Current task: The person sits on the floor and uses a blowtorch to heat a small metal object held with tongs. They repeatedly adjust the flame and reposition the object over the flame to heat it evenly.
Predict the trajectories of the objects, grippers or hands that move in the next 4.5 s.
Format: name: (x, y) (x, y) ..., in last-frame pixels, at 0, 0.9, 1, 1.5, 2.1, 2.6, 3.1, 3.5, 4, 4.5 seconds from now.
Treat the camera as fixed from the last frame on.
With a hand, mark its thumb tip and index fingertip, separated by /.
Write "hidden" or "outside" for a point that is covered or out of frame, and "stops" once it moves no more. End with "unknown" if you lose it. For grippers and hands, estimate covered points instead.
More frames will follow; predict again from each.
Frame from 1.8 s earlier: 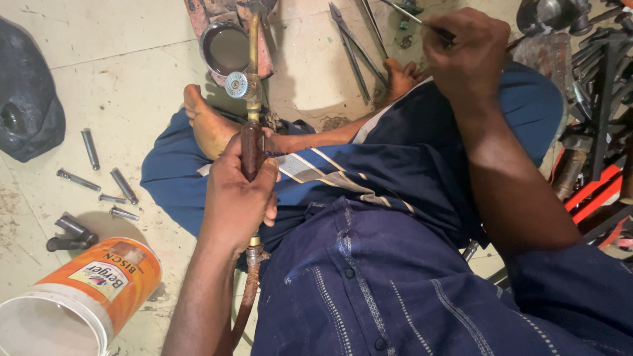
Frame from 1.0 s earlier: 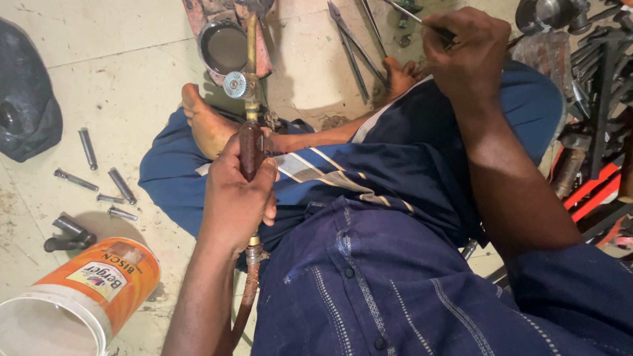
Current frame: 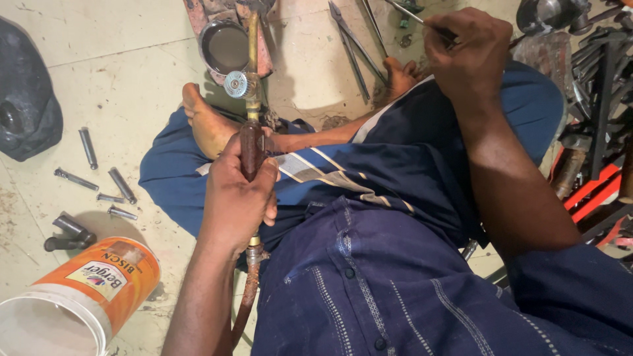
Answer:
brass blowtorch with brown handle: (253, 103) (254, 103) (254, 102) (253, 103) (253, 103) (252, 104) (252, 105) (253, 104) (243, 101) (232, 103)
left hand: (274, 161)/(275, 136) (275, 161)/(276, 136) (276, 161)/(276, 135) (275, 162)/(275, 135) (275, 161)/(274, 137) (274, 162)/(274, 136) (274, 164)/(275, 139) (275, 163)/(275, 136) (269, 160)/(266, 136) (260, 166)/(260, 145)

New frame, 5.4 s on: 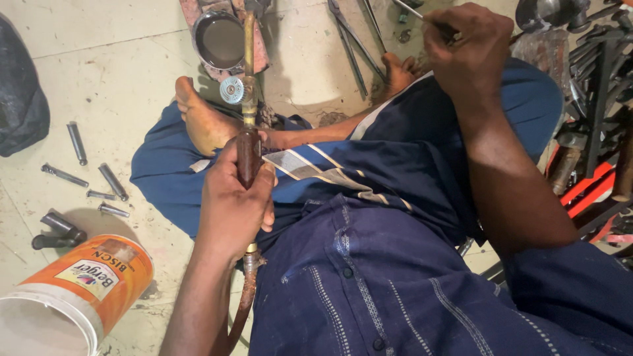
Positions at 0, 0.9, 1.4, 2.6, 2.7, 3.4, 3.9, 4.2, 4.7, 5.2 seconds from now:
brass blowtorch with brown handle: (249, 107) (250, 104) (248, 104) (248, 104) (248, 104) (248, 104) (248, 104) (249, 102) (242, 103) (227, 105)
left hand: (270, 168)/(268, 142) (271, 163)/(270, 139) (271, 163)/(270, 136) (270, 164)/(269, 137) (270, 163)/(270, 136) (270, 165)/(268, 136) (270, 164)/(270, 135) (269, 162)/(269, 138) (266, 167)/(263, 136) (256, 169)/(254, 140)

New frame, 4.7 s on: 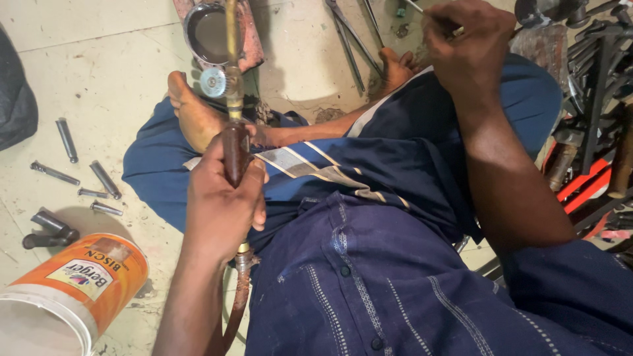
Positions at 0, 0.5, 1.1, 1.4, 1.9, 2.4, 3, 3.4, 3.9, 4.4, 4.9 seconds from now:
brass blowtorch with brown handle: (234, 100) (219, 102) (229, 101) (237, 104) (241, 101) (242, 102) (241, 102) (240, 101) (239, 103) (174, 115) (191, 125)
long thin metal rod: (417, 8) (412, 11) (413, 8) (413, 9) (411, 11) (410, 14) (411, 13) (410, 13) (408, 14) outside outside
left hand: (260, 164)/(257, 133) (251, 167)/(248, 137) (257, 166)/(254, 135) (261, 166)/(259, 135) (263, 164)/(263, 136) (263, 163)/(264, 136) (263, 164)/(262, 136) (263, 162)/(262, 136) (262, 163)/(261, 138) (221, 175)/(211, 143) (226, 184)/(218, 149)
right hand: (435, 17)/(428, 11) (430, 20)/(435, 16) (430, 18)/(427, 9) (430, 20)/(429, 12) (426, 17)/(430, 12) (429, 22)/(424, 15) (427, 23)/(426, 15) (426, 23)/(425, 12) (428, 22)/(424, 13) outside outside

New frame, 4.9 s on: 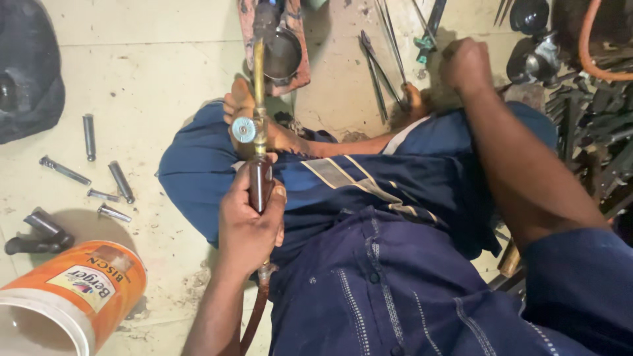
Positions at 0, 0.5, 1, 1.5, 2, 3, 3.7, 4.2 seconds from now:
brass blowtorch with brown handle: (260, 133) (253, 138) (264, 141) (268, 136) (237, 140) (256, 133) (266, 128) (273, 125)
long thin metal rod: (433, 40) (455, 44) stops
long steel tweezers: (393, 44) (393, 44) (386, 29) (420, 18) (307, 62) outside (373, 7) (363, 7)
left hand: (282, 188)/(278, 157) (281, 182)/(271, 155) (282, 190)/(276, 164) (287, 188)/(278, 163) (270, 189)/(256, 163) (280, 186)/(270, 161) (288, 178)/(279, 156) (294, 178)/(289, 161)
right hand: (443, 59)/(446, 52) (392, 53)/(393, 42) (388, 55)/(393, 44) (409, 25)/(412, 28) (321, 78)/(314, 72) (379, 16)/(377, 6) (377, 22)/(376, 14) (378, 33)/(376, 27)

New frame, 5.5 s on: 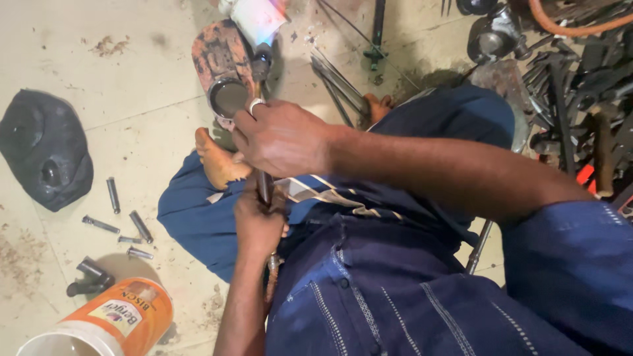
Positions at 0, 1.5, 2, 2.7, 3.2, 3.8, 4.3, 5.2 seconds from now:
brass blowtorch with brown handle: (260, 143) (130, 150) (146, 111) (176, 111) (176, 102) stops
dark metal tongs: (334, 93) (334, 93) (334, 93) (334, 93) (334, 93) (329, 68) (337, 65) (297, 60)
white cup-shaped metal piece: (257, 16) (257, 16) (257, 16) (257, 16) (257, 16) (257, 16) (257, 16) outside
left hand: (278, 190)/(278, 182) (166, 202)/(152, 184) (162, 157)/(146, 138) (173, 153)/(137, 134) (172, 181)/(154, 174) (177, 177)/(167, 173) stops
right hand: (248, 158)/(250, 135) (283, 183)/(300, 163) (304, 157)/(321, 158) (304, 156)/(315, 152) (356, 78)/(360, 68) (348, 97)/(358, 64) (357, 67)/(362, 61) (325, 77)/(314, 61)

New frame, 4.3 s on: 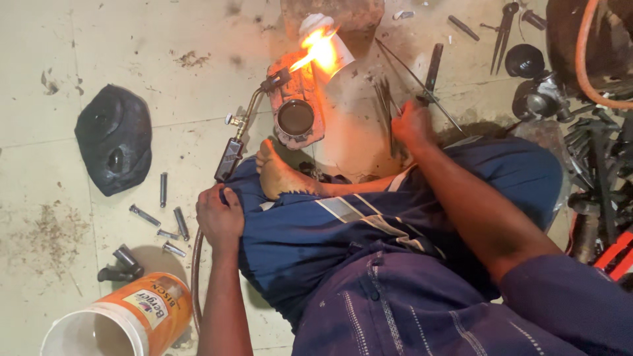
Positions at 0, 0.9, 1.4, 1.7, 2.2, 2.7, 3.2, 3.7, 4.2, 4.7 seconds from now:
dark metal tongs: (386, 114) (360, 106) (358, 94) (359, 100) (353, 94) (366, 87) (366, 95) (373, 105) (351, 111) (342, 98)
right hand: (397, 118)/(403, 114) (372, 122)/(364, 108) (370, 108)/(365, 95) (374, 114)/(369, 100) (367, 103)/(366, 88) (370, 94)/(366, 96) (371, 99)/(362, 99) (378, 113)/(374, 104) (358, 123)/(360, 108) (349, 108)/(348, 91)

